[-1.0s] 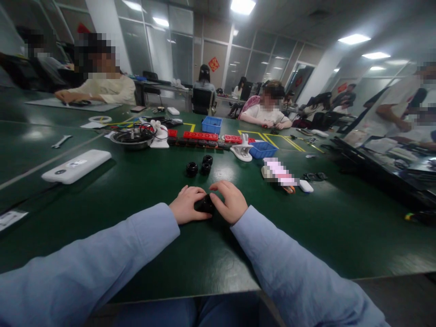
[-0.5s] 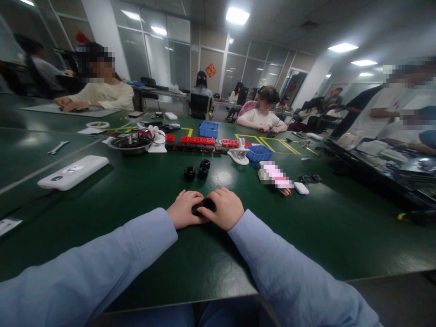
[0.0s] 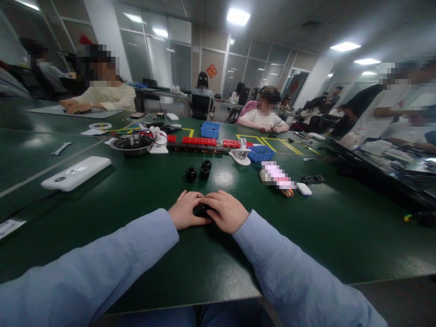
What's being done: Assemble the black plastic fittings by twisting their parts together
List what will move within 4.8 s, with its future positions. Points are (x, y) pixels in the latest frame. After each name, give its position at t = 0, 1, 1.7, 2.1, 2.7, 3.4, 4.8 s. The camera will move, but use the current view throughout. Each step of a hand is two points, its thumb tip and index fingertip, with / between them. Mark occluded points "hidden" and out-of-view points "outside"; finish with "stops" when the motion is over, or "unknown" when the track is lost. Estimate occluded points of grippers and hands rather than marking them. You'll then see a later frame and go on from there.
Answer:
right hand: (209, 212)/(198, 202) (208, 208)/(198, 211) (200, 210)/(207, 196) (201, 212)/(205, 201) (210, 212)/(197, 206) (211, 212)/(200, 213) (200, 214)/(207, 201)

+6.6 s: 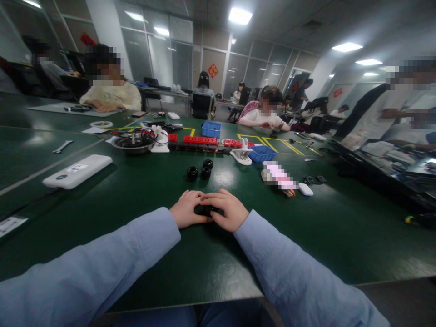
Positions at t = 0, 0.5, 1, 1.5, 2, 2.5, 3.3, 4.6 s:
right hand: (213, 214)/(198, 206) (203, 207)/(210, 191) (202, 209)/(210, 201) (210, 213)/(203, 204) (217, 214)/(202, 209) (216, 203)/(208, 190) (201, 212)/(210, 200) (216, 211)/(200, 205)

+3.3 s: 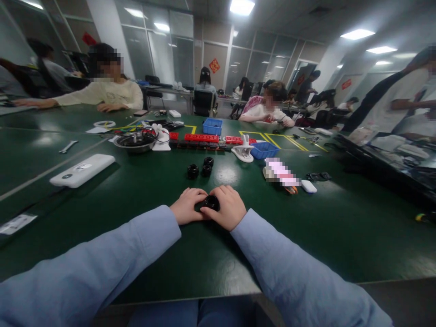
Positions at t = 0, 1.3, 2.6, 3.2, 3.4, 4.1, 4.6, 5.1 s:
right hand: (202, 209)/(210, 198) (217, 208)/(201, 203) (210, 210)/(206, 201) (219, 211)/(204, 206) (219, 209)/(204, 208) (217, 202)/(209, 191) (203, 209)/(208, 197) (205, 208)/(205, 196)

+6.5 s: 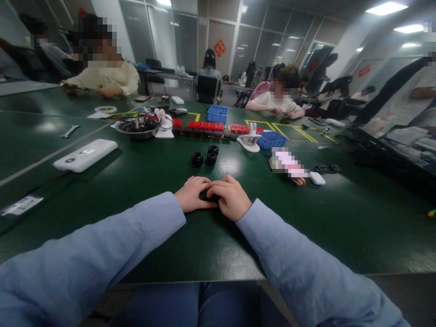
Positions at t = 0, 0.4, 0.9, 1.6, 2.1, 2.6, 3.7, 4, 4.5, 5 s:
right hand: (220, 198)/(208, 200) (223, 196)/(208, 185) (210, 193)/(213, 183) (211, 196)/(211, 188) (217, 200)/(207, 190) (221, 199)/(211, 201) (208, 200)/(214, 186) (209, 200)/(214, 187) (214, 199)/(209, 190) (219, 201)/(208, 193)

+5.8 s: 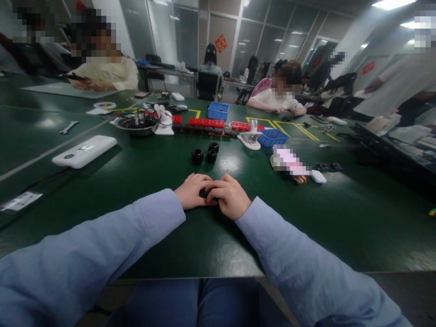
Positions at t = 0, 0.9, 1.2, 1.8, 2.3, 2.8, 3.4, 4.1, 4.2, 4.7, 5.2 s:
right hand: (216, 196)/(208, 204) (208, 196)/(214, 183) (210, 195)/(213, 185) (215, 197)/(208, 188) (219, 199)/(209, 198) (218, 197)/(208, 202) (208, 191)/(216, 177) (213, 195)/(211, 186) (214, 196)/(209, 186) (222, 198)/(207, 191) (225, 196)/(206, 193)

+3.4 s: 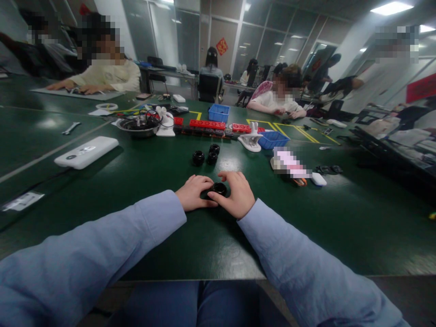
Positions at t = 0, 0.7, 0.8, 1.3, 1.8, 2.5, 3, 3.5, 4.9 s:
right hand: (209, 193)/(217, 178) (214, 197)/(211, 187) (215, 197)/(210, 188) (223, 200)/(208, 192) (225, 198)/(207, 195) (210, 195)/(214, 185) (209, 197)/(218, 186) (206, 197)/(220, 186) (224, 198)/(209, 198)

